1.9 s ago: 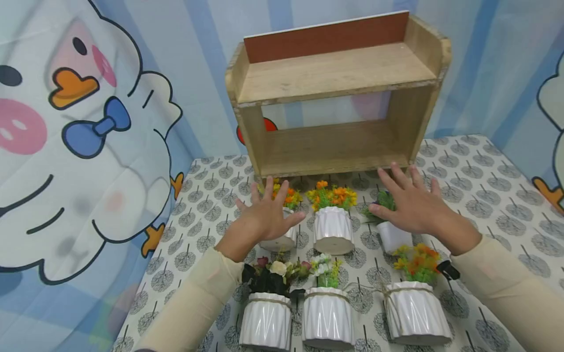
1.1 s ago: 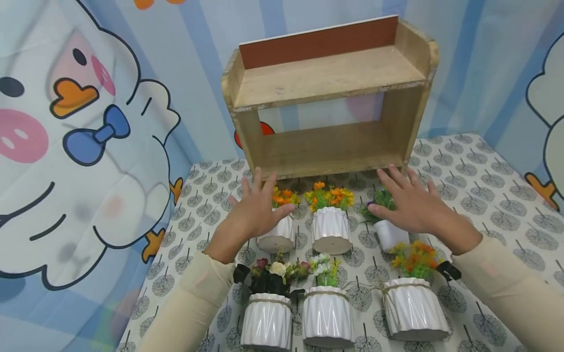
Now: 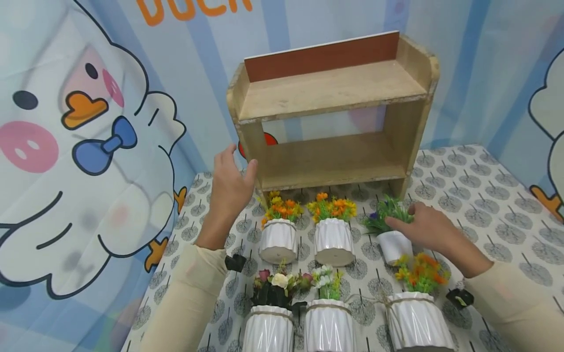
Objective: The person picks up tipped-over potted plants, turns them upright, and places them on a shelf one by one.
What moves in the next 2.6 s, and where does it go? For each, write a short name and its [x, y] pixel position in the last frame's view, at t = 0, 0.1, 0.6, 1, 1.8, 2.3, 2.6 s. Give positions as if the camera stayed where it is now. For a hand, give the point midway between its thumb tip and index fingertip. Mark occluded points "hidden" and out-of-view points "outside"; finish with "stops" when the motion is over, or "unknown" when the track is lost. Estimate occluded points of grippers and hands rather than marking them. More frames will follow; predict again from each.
small white pot with purple flowers and green leaves: [392, 234] [392, 234] [392, 234] [394, 234] [393, 232] [391, 220] [394, 213]
left hand: [248, 154] [246, 149] [238, 127] [238, 114] stops
right hand: [388, 213] [389, 219] [389, 233] [389, 240] [388, 238] [386, 222] [387, 215]

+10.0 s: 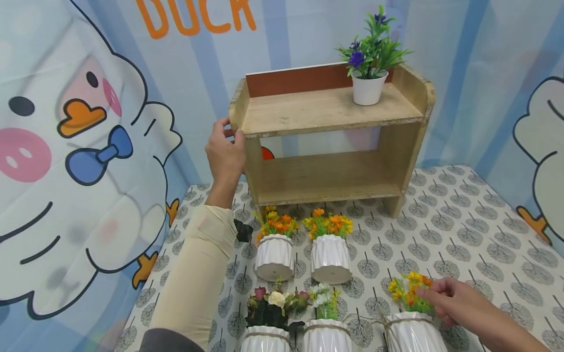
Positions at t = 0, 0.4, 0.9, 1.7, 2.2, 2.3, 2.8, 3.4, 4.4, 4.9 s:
twine-tied white ribbed pot with orange and yellow flowers: [414, 324] [414, 324] [413, 324] [413, 322] [412, 307] [412, 300] [404, 275] [386, 230] [360, 164] [343, 127]
right hand: [409, 282] [409, 308] [409, 315] [407, 312] [400, 289] [398, 284] [392, 265] [375, 222] [347, 165] [334, 126]

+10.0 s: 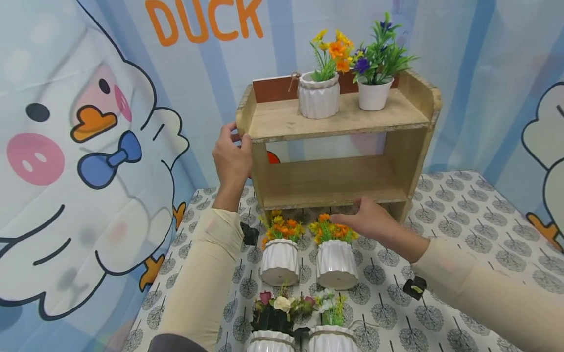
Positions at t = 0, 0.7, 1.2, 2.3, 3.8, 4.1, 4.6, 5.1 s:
white ribbed pot with orange and yellow flowers: [336, 253] [336, 253] [336, 254] [336, 254] [321, 202] [313, 178] [297, 135] [285, 104]
right hand: [337, 206] [334, 238] [329, 249] [327, 254] [322, 205] [314, 182] [298, 143] [283, 114]

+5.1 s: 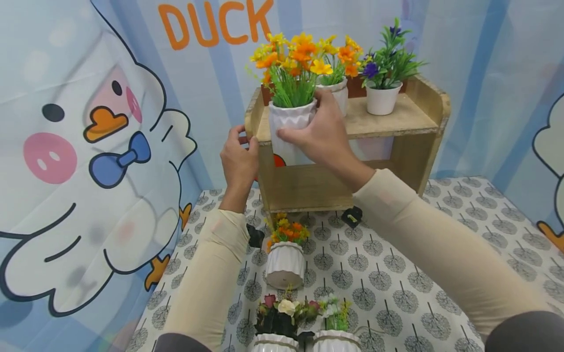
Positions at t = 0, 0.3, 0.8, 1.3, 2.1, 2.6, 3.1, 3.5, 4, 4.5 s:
white ribbed pot with orange and yellow flowers: [293, 108] [285, 96] [281, 89] stops
right hand: [291, 117] [285, 107] [281, 98] [280, 97] [281, 101] [283, 102] [285, 115] [293, 144] [308, 195] [321, 250]

